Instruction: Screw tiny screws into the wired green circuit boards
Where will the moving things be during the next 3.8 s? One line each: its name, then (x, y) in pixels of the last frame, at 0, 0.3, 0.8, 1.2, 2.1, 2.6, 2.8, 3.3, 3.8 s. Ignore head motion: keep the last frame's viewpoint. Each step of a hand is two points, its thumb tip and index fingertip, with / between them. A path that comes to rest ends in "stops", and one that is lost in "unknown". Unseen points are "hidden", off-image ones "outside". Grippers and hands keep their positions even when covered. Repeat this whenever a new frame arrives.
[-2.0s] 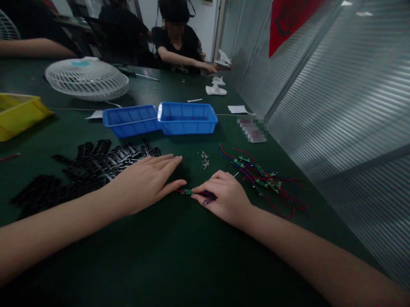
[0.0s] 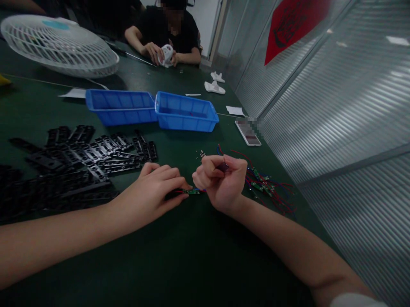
small screwdriver with clear purple handle: (224, 168) (220, 176) (207, 177) (201, 165) (213, 168) (205, 166) (208, 169) (217, 169) (212, 176)
right hand: (223, 155)/(222, 178) (222, 163)/(222, 185) (212, 160)/(207, 161) (215, 161)/(204, 152) (218, 154)/(215, 158) (222, 162)/(211, 154) (225, 163)/(218, 156) (221, 157)/(217, 160) (212, 171)/(205, 169)

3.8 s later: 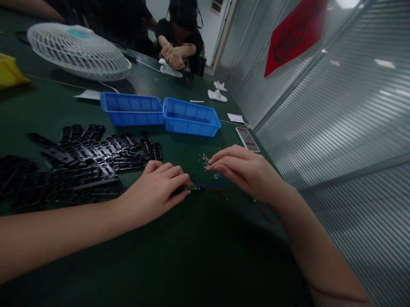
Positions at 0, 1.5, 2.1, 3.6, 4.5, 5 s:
small screwdriver with clear purple handle: (217, 176) (205, 164) (210, 168) (215, 171) (215, 172) (211, 168)
left hand: (187, 192)/(189, 187) (195, 183)/(199, 180) (180, 170)/(182, 165) (188, 181)/(189, 178) (189, 192)/(185, 188) (189, 192)/(185, 188)
right hand: (218, 171)/(210, 169) (223, 157)/(214, 148) (218, 156)/(219, 156) (222, 171)/(204, 160) (219, 161)/(221, 163) (218, 165)/(218, 156)

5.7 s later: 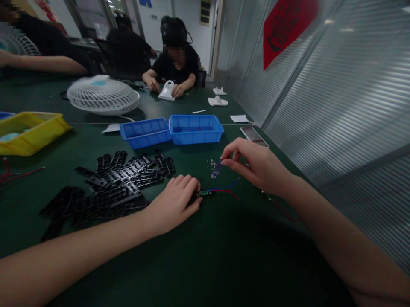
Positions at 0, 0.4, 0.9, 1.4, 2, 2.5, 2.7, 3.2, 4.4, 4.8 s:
small screwdriver with clear purple handle: (215, 172) (220, 174) (217, 174) (215, 172) (219, 176) (213, 172) (215, 174) (219, 177) (222, 179) (217, 176)
right hand: (225, 164)/(224, 159) (221, 164)/(229, 167) (223, 168)/(218, 159) (225, 164)/(222, 160) (225, 169)/(220, 170) (226, 169)/(216, 161) (227, 169)/(222, 162) (220, 168)/(230, 173) (224, 168)/(232, 170) (223, 170)/(212, 158)

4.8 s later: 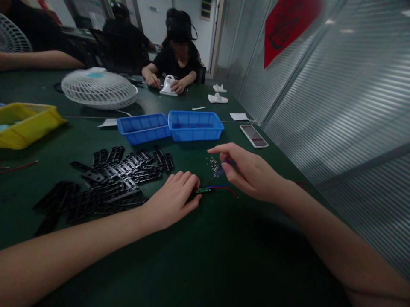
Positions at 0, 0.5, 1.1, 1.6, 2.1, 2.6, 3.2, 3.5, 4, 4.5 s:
right hand: (224, 167)/(213, 154) (231, 162)/(216, 155) (224, 160)/(237, 169) (225, 164)/(222, 158) (226, 163)/(225, 156) (223, 163)/(236, 172) (220, 174)/(218, 163) (227, 165)/(215, 159) (221, 165)/(233, 172) (224, 167)/(218, 160)

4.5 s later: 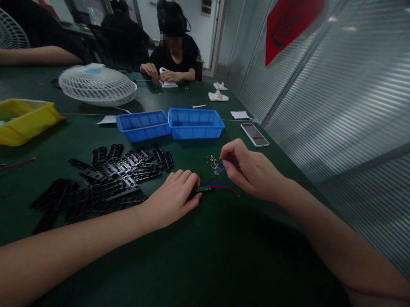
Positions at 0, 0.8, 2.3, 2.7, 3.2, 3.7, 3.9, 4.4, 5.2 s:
right hand: (225, 165)/(220, 158) (228, 161)/(227, 158) (224, 159)/(230, 158) (228, 155)/(226, 166) (225, 162)/(217, 154) (223, 159)/(232, 164) (223, 161)/(233, 171) (217, 173)/(217, 164) (224, 158)/(232, 163)

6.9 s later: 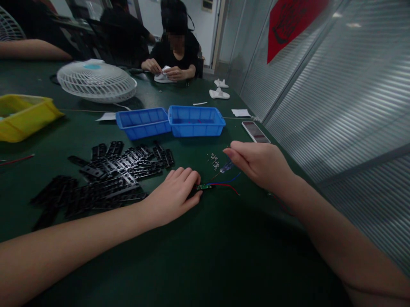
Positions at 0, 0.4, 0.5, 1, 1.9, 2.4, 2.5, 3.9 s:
small screwdriver with clear purple handle: (225, 169) (222, 169) (220, 167) (217, 164) (217, 167) (214, 163) stops
right hand: (226, 154)/(235, 160) (228, 161)/(216, 156) (225, 161)/(218, 152) (229, 156)/(224, 154) (224, 161)/(216, 153) (227, 157)/(217, 151) (226, 157)/(219, 151) (226, 158)/(213, 146)

